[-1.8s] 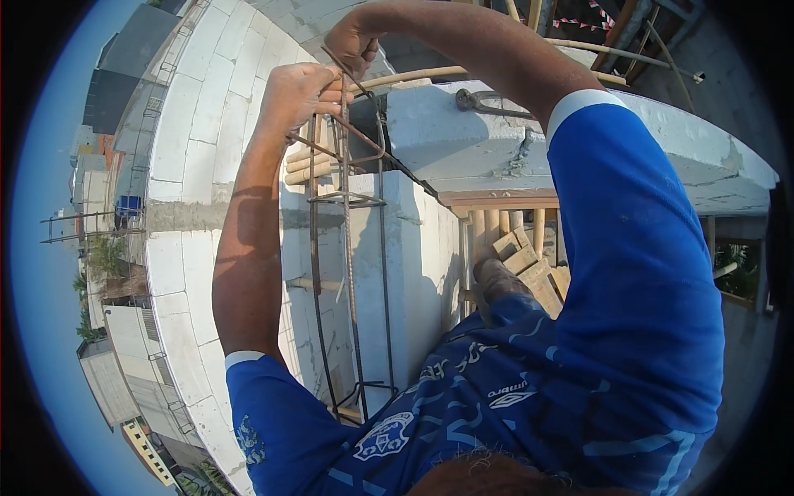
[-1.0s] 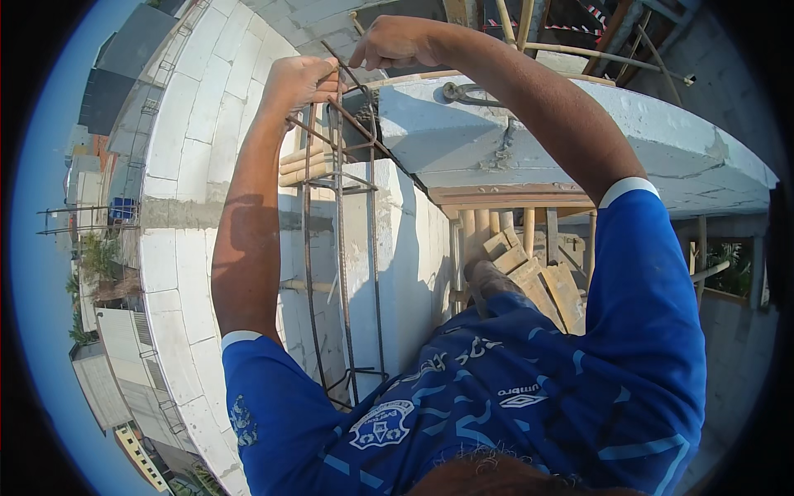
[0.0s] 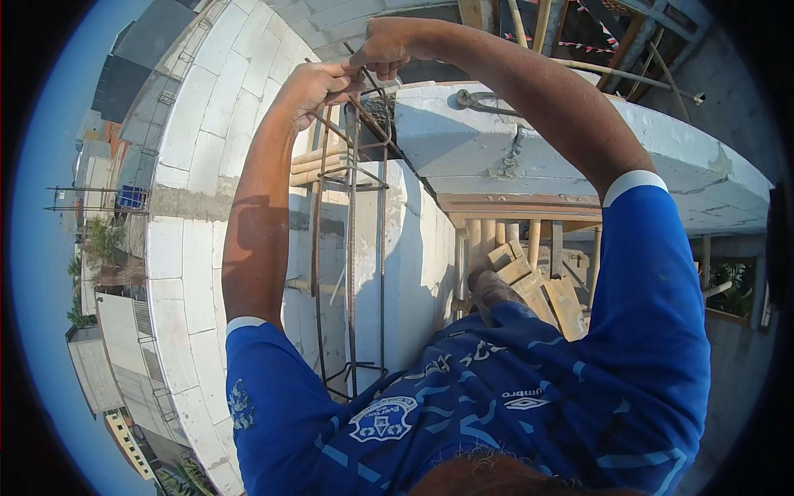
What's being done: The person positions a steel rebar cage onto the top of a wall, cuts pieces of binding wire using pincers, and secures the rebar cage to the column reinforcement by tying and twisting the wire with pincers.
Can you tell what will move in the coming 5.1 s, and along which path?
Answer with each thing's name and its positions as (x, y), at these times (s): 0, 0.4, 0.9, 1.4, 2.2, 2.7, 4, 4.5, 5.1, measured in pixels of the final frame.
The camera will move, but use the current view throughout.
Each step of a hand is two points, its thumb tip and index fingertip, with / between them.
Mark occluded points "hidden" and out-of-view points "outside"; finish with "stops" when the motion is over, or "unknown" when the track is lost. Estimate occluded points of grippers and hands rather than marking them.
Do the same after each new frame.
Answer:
steel rebar cage: (351, 233) (353, 230) (351, 230) (356, 225) (361, 230) (370, 227) stops
thin piece of binding wire: (352, 68) (362, 67) (367, 67) (369, 65) (369, 70) (372, 67) stops
left hand: (348, 79)/(358, 74) (347, 74)/(359, 71) (358, 67)/(360, 70) (354, 73)/(365, 71) (356, 73)/(362, 69) (369, 73)/(367, 74) (364, 67)/(366, 68) (369, 72)/(369, 69) (368, 82)/(372, 71)
right hand: (351, 69)/(377, 72) (369, 65)/(385, 73) (377, 60)/(378, 69) (394, 69)/(375, 61) (394, 76)/(379, 62) (375, 57)/(383, 70) (380, 64)/(390, 59) (386, 64)/(385, 58) (377, 57)/(386, 65)

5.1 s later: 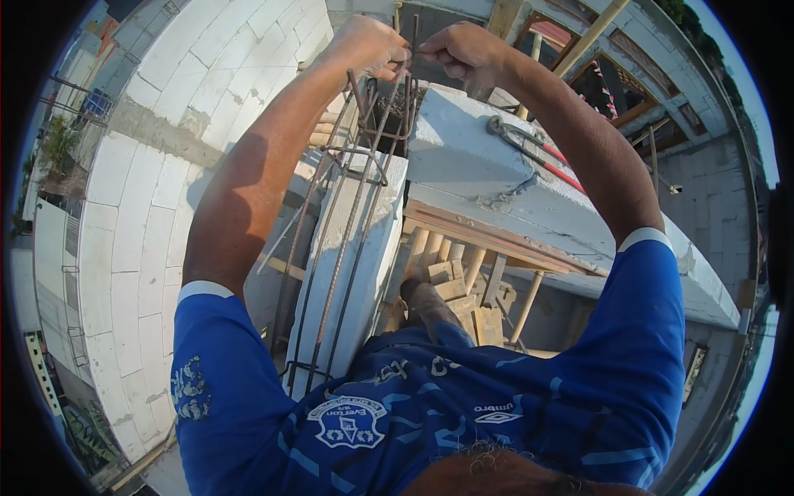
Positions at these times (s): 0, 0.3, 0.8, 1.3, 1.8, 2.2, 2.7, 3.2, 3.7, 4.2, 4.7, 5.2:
red-handled steel pincers: (528, 146) (528, 146) (528, 146) (528, 146) (532, 142) (528, 145) (549, 98) (493, 53) (489, 42) stops
thin piece of binding wire: (414, 52) (411, 52) (418, 55) (434, 55) (434, 52) (432, 55) (430, 52) (433, 53) (427, 53) (421, 53) stops
left hand: (399, 67)/(406, 56) (394, 74)/(408, 57) (409, 57)/(407, 50) (414, 49)/(410, 45) (410, 53)/(407, 49) (408, 54)/(406, 50) (407, 53)/(406, 50) (409, 51)/(406, 51) (409, 53)/(408, 51) (409, 48)/(408, 46) (402, 53)/(402, 51) (399, 64)/(403, 55)
right hand: (425, 47)/(430, 59) (435, 48)/(429, 52) (431, 55)/(430, 45) (494, 78)/(498, 78) (550, 183)/(550, 149) (553, 176)/(552, 162) (558, 137)/(547, 135) (531, 73)/(503, 70) (527, 53)/(532, 57) (514, 48)/(512, 50) (508, 56)/(507, 55) (509, 57)/(511, 54)

